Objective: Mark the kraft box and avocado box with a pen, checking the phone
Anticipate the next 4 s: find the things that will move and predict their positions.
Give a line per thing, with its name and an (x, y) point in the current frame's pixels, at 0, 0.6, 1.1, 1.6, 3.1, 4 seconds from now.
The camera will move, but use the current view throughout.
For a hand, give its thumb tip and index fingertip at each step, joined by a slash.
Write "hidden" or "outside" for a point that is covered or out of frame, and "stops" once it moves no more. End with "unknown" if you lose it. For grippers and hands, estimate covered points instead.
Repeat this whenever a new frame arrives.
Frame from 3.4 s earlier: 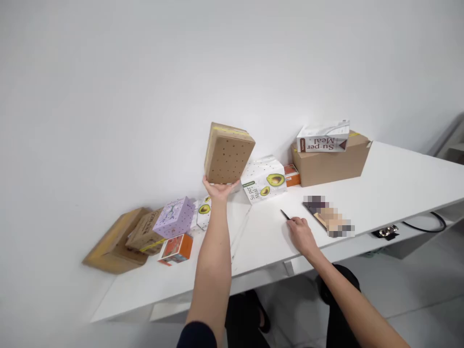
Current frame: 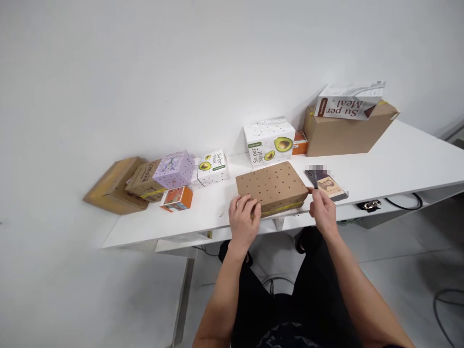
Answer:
dotted kraft box with yellow tape: (271, 189) (263, 192) (256, 189) (255, 188) (262, 186) (265, 184)
black pen: (318, 187) (303, 171) (279, 162) (274, 164) (317, 156) hidden
smartphone with picture case: (327, 185) (327, 185) (327, 185) (327, 185) (327, 185) (319, 180)
left hand: (258, 206)/(258, 201) (277, 195)/(273, 187) stops

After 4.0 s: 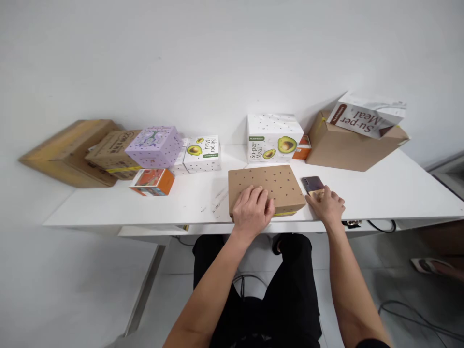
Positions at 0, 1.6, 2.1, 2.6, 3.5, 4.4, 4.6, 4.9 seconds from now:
dotted kraft box with yellow tape: (266, 190) (267, 199) (267, 199) (267, 199) (262, 200) (188, 142) (193, 137) (194, 136)
smartphone with picture case: (316, 192) (265, 196) (264, 196) (281, 196) (317, 194) (323, 200) stops
right hand: (308, 195)/(324, 187) (279, 185)/(251, 181) (278, 185)/(251, 180) (301, 186)/(272, 179) (316, 197)/(320, 191) (208, 160)/(204, 153) (231, 188)/(224, 187) (301, 151)/(297, 148)

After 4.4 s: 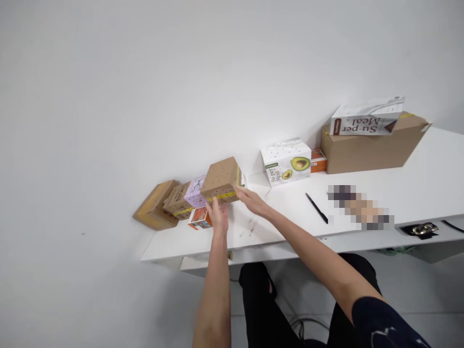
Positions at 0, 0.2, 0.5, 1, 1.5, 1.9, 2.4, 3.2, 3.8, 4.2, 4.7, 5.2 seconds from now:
large white avocado box: (286, 161) (286, 161) (287, 160) (279, 172) (282, 207) (282, 206) (275, 200) (277, 198) (275, 197) (281, 196) stops
left hand: (213, 196)/(208, 194) (220, 195)/(216, 193) (261, 176)/(258, 175) (257, 179)/(260, 181) (249, 233)/(257, 229) (244, 223)/(252, 220) (261, 228)/(257, 218) (258, 215)/(262, 211) (261, 215)/(262, 215) (270, 234)/(272, 233) (270, 222)/(267, 212) (280, 219)/(277, 208)
right hand: (237, 190)/(233, 186) (258, 209)/(253, 209) (311, 165)/(308, 162) (307, 161)/(302, 162) (328, 232)/(320, 225) (330, 221)/(322, 214) (307, 222)/(307, 210) (304, 218)/(301, 203) (307, 213)/(304, 208) (313, 227)/(310, 223) (307, 219)/(306, 205) (324, 203)/(318, 199)

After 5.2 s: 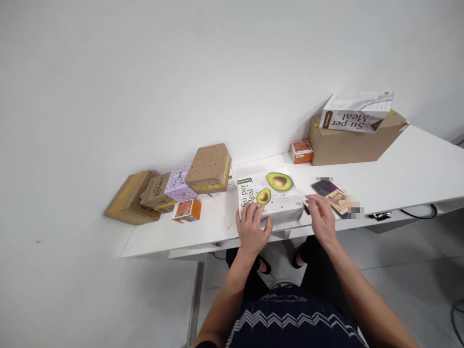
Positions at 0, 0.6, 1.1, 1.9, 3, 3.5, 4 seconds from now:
black pen: (306, 208) (307, 196) (290, 169) (288, 167) (297, 179) hidden hidden
left hand: (267, 217)/(264, 206) (273, 216)/(269, 207) (281, 200)/(278, 191) stops
right hand: (308, 202)/(303, 196) (306, 197)/(302, 192) (289, 161)/(289, 165) (275, 168)/(277, 173) (300, 188)/(293, 182) (315, 193)/(316, 181) (325, 199)/(334, 187)

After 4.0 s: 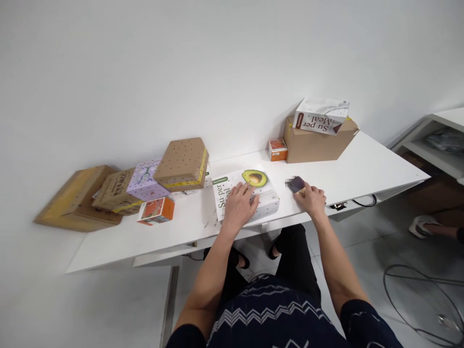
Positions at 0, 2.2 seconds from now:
large white avocado box: (245, 195) (235, 198)
smartphone with picture case: (301, 189) (259, 186)
right hand: (297, 194)/(305, 184) (272, 175)/(252, 175)

